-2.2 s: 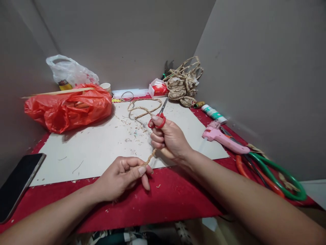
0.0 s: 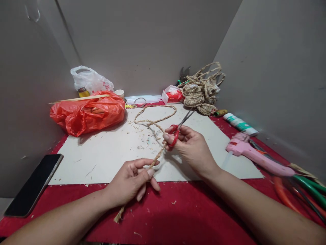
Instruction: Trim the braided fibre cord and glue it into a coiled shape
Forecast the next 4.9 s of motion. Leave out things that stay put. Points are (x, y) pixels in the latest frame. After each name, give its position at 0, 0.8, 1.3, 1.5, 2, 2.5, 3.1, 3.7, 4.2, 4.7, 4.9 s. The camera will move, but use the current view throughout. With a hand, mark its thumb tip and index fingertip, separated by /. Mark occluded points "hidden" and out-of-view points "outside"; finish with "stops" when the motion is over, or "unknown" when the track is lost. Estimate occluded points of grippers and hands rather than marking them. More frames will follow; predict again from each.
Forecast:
small red-handled scissors: (178, 129) (163, 148) (166, 135) (163, 134) (175, 129) (183, 123) (157, 157) (158, 160) (157, 162) (159, 156) (157, 159)
braided tan fibre cord: (154, 124) (144, 127) (139, 127) (141, 126) (155, 123) (157, 123) (150, 124) stops
left hand: (156, 169)/(160, 165) (139, 156)/(144, 150) (149, 169)/(149, 168) (156, 176)/(156, 170) (160, 179)/(168, 192) (152, 167)/(159, 170) (136, 150)/(142, 149) (142, 155)/(145, 153) (142, 154)/(146, 161) (136, 150)/(141, 154) (137, 152)/(141, 154)
right hand: (161, 137)/(168, 133) (155, 160)/(169, 162) (155, 142)/(151, 143) (159, 133)/(157, 138) (167, 130)/(166, 140) (174, 121)/(171, 129) (167, 165)/(174, 168) (165, 166)/(173, 169) (165, 167)/(174, 171) (167, 164)/(176, 167) (163, 166)/(169, 163)

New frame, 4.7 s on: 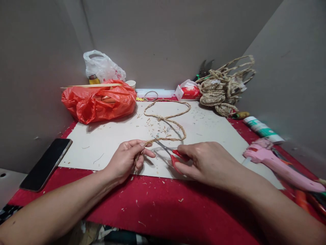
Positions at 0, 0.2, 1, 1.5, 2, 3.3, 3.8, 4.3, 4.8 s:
small red-handled scissors: (169, 152) (166, 155) (163, 152) (165, 150) (164, 155) (190, 124) (207, 123) (205, 115) (192, 113)
braided tan fibre cord: (166, 120) (165, 119) (165, 119) (166, 118) (165, 119) (165, 118) (172, 125) (168, 120) (162, 118)
left hand: (147, 143)/(151, 147) (148, 145)/(151, 148) (150, 146)/(153, 145) (149, 146)/(152, 144) (151, 146)/(151, 146) (152, 149)/(154, 147) (169, 171)/(164, 178) (166, 165)/(163, 170) (161, 166)/(160, 162)
right hand: (177, 160)/(187, 165) (172, 162)/(179, 160) (171, 160)/(178, 164) (172, 156)/(180, 162) (170, 162)/(178, 161) (181, 127)/(176, 138) (204, 116)/(196, 131) (202, 108)/(195, 124) (191, 104)/(179, 122)

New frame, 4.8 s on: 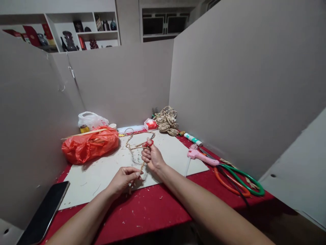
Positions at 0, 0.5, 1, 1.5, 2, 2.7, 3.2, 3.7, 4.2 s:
small red-handled scissors: (150, 140) (154, 139) (150, 141) (151, 140) (153, 143) (142, 153) (139, 164) stops
braided tan fibre cord: (138, 146) (139, 145) (138, 148) (137, 149) (130, 149) (123, 148) (117, 148) (121, 149) (120, 149)
left hand: (143, 173)/(144, 174) (145, 176)/(145, 175) (144, 175)/(145, 174) (145, 177)/(146, 176) (135, 166)/(135, 162) (133, 162)/(132, 161) (128, 157)/(127, 160) stops
right hand: (148, 136)/(147, 146) (152, 135)/(152, 146) (147, 138)/(146, 146) (148, 137)/(146, 146) (149, 141)/(150, 146) (138, 158)/(147, 161) (139, 169)/(146, 170) stops

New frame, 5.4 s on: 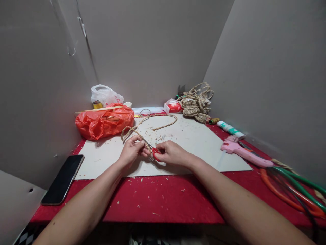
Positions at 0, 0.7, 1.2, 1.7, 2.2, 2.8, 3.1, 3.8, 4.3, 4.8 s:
small red-handled scissors: (153, 150) (152, 148) (155, 138) (155, 138) (157, 138) (152, 145) (153, 145) (154, 143) (151, 147) (155, 143)
braided tan fibre cord: (134, 129) (134, 129) (132, 129) (135, 129) (136, 127) (140, 123) stops
left hand: (148, 140)/(143, 142) (147, 140)/(143, 141) (141, 135)/(139, 138) (149, 140)/(150, 139) (146, 138)/(145, 140) (146, 141)/(147, 139) (145, 141)/(146, 140) (145, 140)/(144, 134) stops
right hand: (156, 155)/(162, 158) (154, 153)/(160, 158) (151, 144)/(160, 150) (148, 146)/(155, 150) (150, 143)/(161, 149) (155, 152)/(160, 152) (157, 150)/(162, 153) (157, 148)/(162, 152) (155, 153)/(160, 153) (157, 149)/(162, 151)

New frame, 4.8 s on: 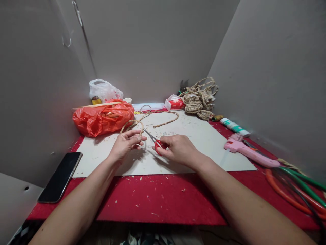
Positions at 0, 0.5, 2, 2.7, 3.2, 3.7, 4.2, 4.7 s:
small red-handled scissors: (155, 141) (158, 134) (194, 124) (217, 107) (214, 110) (213, 112) (195, 114) (191, 114)
braided tan fibre cord: (139, 122) (139, 122) (163, 125) (143, 67) (132, 78) (131, 85) (125, 105) (140, 138)
left hand: (143, 137)/(142, 132) (145, 140)/(143, 134) (140, 135)/(140, 135) (85, 42)/(89, 37) (71, 54)/(73, 57) (70, 59)/(72, 59) (66, 50)/(70, 49) (106, 102)/(111, 94)
right hand: (157, 147)/(162, 150) (157, 139)/(164, 148) (193, 137)/(195, 141) (213, 103)/(209, 114) (210, 104)/(209, 114) (207, 105)/(207, 116) (189, 111)/(191, 119) (186, 113)/(186, 123)

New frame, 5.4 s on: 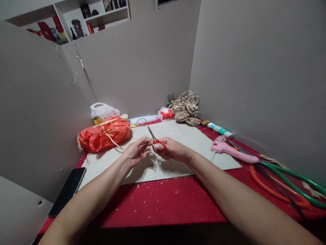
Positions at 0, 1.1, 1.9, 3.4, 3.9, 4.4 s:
small red-handled scissors: (156, 141) (150, 146) (146, 161) (146, 160) (147, 163) (148, 157)
braided tan fibre cord: (121, 147) (126, 151) (125, 153) stops
left hand: (148, 136)/(149, 140) (131, 155)/(136, 153) (131, 158)/(132, 157) (133, 160)/(131, 158) stops
right hand: (154, 146)/(160, 151) (145, 156)/(152, 158) (149, 166)/(151, 163) (149, 164)/(155, 165) (149, 167)/(153, 164) (149, 161)/(156, 164)

